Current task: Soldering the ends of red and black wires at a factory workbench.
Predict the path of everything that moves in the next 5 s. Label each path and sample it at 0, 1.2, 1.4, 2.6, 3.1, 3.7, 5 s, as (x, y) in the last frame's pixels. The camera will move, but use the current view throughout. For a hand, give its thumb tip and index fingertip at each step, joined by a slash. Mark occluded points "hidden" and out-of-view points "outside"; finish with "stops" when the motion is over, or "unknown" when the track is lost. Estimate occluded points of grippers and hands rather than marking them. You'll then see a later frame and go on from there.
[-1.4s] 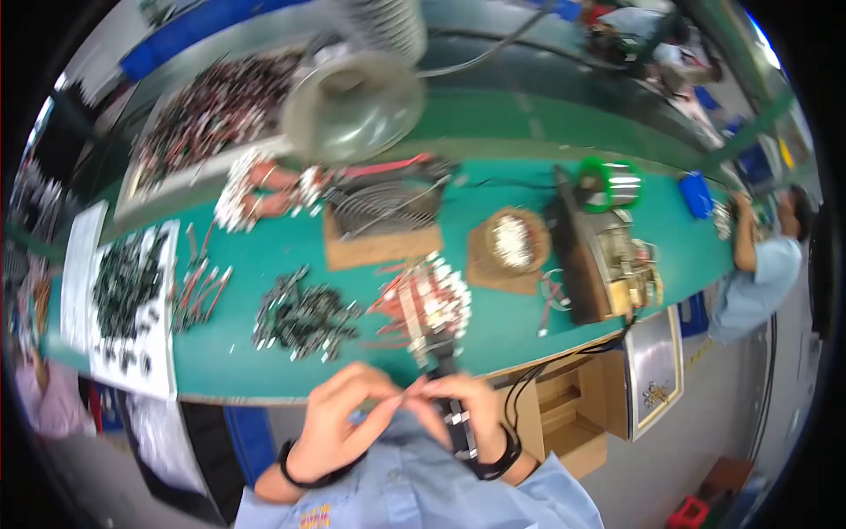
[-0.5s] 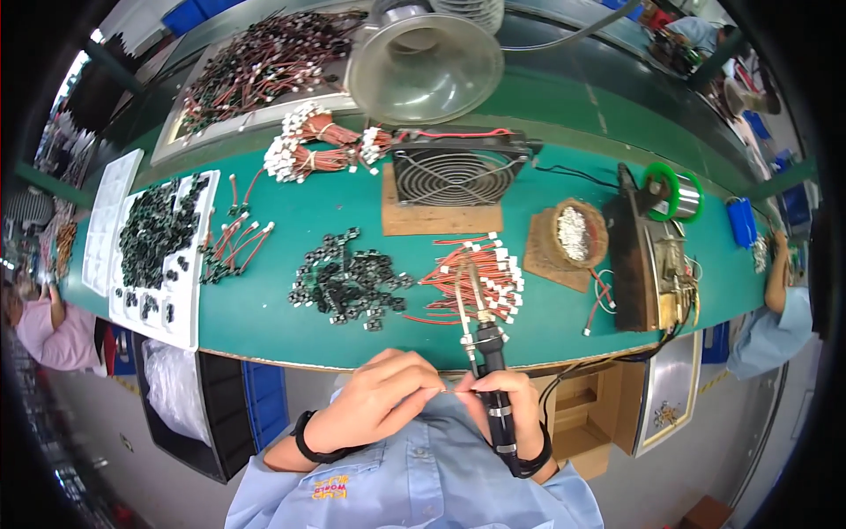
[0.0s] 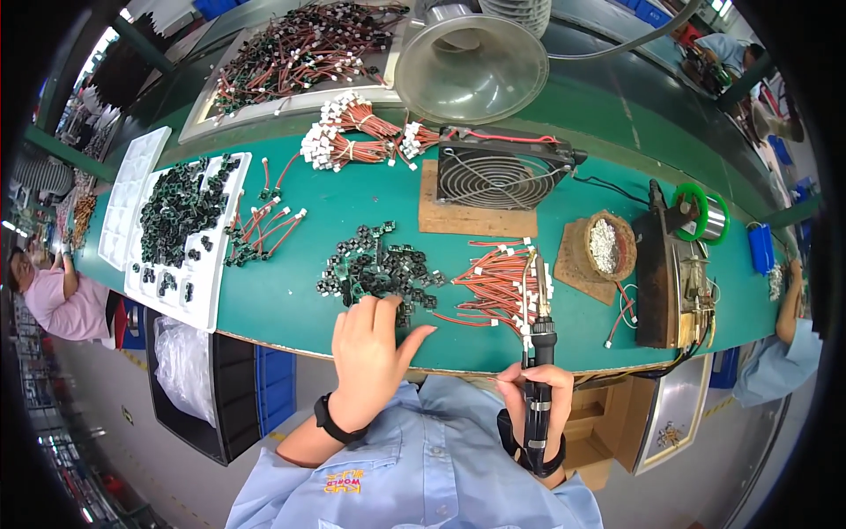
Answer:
black soldering iron with solder feed tube: (542, 349) (558, 335) (543, 340) hidden hidden (601, 374) (491, 327)
small green circuit board with black buttons: hidden hidden hidden hidden (103, 508) (82, 446) (424, 382)
left hand: (416, 324)/(398, 306) (444, 355)/(446, 341) (457, 370)/(463, 355) (96, 441)/(87, 456) unknown
right hand: (498, 383)/(527, 371) (512, 365)/(549, 348) (502, 376)/(531, 364) (496, 344)/(518, 326) (548, 332)/(575, 316) (570, 350)/(597, 338) (442, 393)/(475, 366)

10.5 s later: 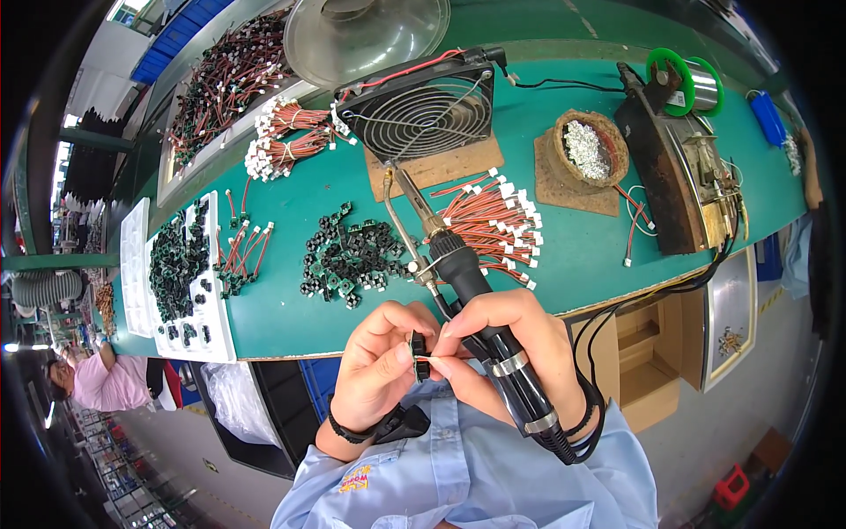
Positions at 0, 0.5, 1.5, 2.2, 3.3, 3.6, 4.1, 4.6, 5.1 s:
black soldering iron with solder feed tube: (465, 275) (464, 269) (464, 269) (458, 265) (447, 268) (446, 266) (447, 266) (457, 268) (495, 280)
red and black wire with white connector: (427, 358) (427, 355) (425, 355) (420, 348) (412, 354) (414, 354) (415, 355) (430, 360) (459, 353)
left hand: (399, 350)/(423, 331) (400, 349)/(424, 329) (398, 344)/(420, 326) (395, 342)/(413, 320) (389, 345)/(407, 326) (391, 346)/(412, 326) (390, 349)/(411, 330) (401, 361)/(409, 339) (429, 362)/(422, 343)
right hand: (442, 359)/(458, 321) (442, 357)/(458, 318) (436, 358)/(459, 319) (431, 354)/(451, 319) (422, 356)/(442, 319) (426, 356)/(443, 318) (426, 357)/(443, 315) (440, 361)/(456, 315) (462, 362)/(482, 321)

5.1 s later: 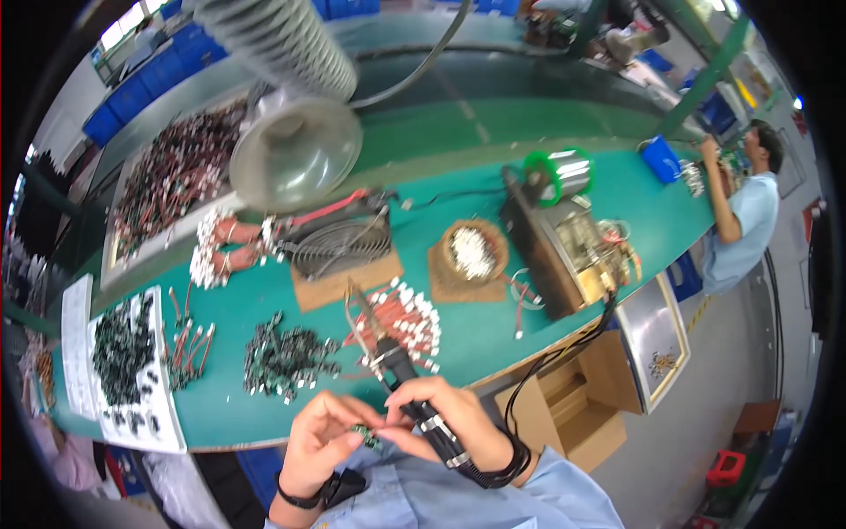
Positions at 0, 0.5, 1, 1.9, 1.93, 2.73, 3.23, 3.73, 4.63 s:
black soldering iron with solder feed tube: (402, 370) (482, 333) (457, 359) (436, 446) (436, 446) (435, 447) (435, 447) (436, 450) (375, 366)
small green circuit board with black buttons: (366, 435) (340, 405) (361, 420) (340, 399) (339, 399) (343, 400) (341, 400) (341, 401) (262, 411)
red and black wire with white connector: (383, 427) (380, 387) (395, 408) (358, 376) (357, 375) (359, 378) (359, 377) (358, 377) (272, 368)
left hand: (362, 438)/(353, 423) (334, 408)/(330, 405) (356, 419)/(348, 410) (340, 401)/(323, 394) (340, 401)/(324, 394) (343, 404)/(327, 396) (343, 404)/(326, 398) (342, 403)/(326, 397) (253, 414)/(248, 408)
right hand: (387, 434)/(396, 401) (458, 361)/(474, 343) (416, 412)/(446, 379) (434, 473)/(439, 449) (434, 473)/(438, 449) (436, 475)/(438, 448) (436, 476)/(439, 448) (437, 480)/(444, 450) (382, 397)/(365, 383)

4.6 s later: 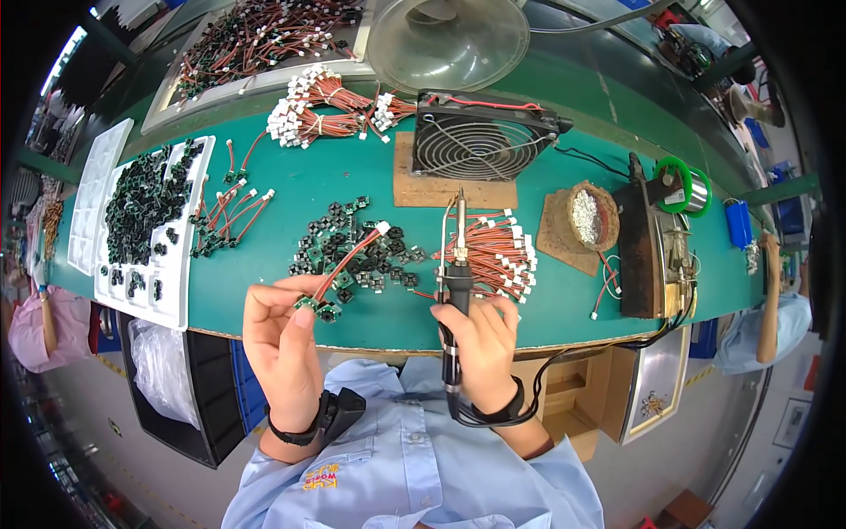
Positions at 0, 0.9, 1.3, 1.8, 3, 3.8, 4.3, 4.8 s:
black soldering iron with solder feed tube: (457, 291) (507, 310) (513, 316) (510, 318) (513, 275) (503, 286) (547, 290) (542, 302)
small green circuit board with black buttons: (317, 308) (399, 337) (434, 348) hidden (428, 323) hidden hidden hidden
red and black wire with white connector: (350, 257) (443, 348) (454, 350) (459, 357) (461, 311) hidden hidden hidden
left hand: (304, 309)/(298, 300) (429, 347)/(427, 347) (442, 348)/(439, 342) (440, 363)/(447, 357) (409, 327)/(429, 303) (432, 350)/(421, 338) (428, 352)/(410, 344) (435, 367)/(416, 356)
right hand: (448, 327)/(443, 306) (457, 354)/(488, 338) (461, 355)/(488, 347) (461, 361)/(489, 344) (456, 345)/(499, 312) (471, 329)/(478, 315) (506, 337)/(527, 321) (507, 340)/(522, 327)

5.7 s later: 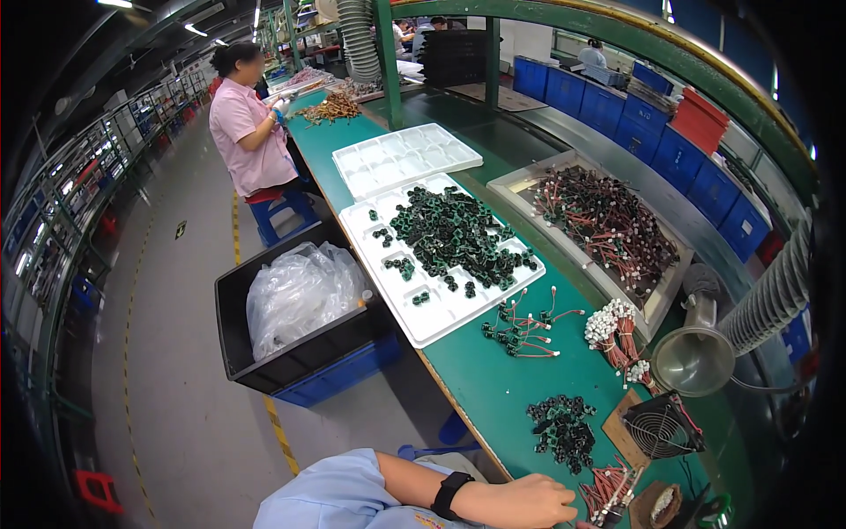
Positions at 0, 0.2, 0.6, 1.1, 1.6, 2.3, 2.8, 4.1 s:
black soldering iron with solder feed tube: (604, 521) (600, 516) (580, 521) outside outside (611, 516) (647, 524) outside
left hand: (554, 525)/(558, 517) (554, 528)/(558, 520) (551, 518)/(555, 514) outside outside/(556, 527) (542, 492)/(556, 479) (556, 485)/(565, 478) outside/(589, 524)
right hand: outside/(594, 526) (567, 528)/(578, 522) outside/(578, 521) outside outside (567, 526)/outside (615, 524)/outside outside

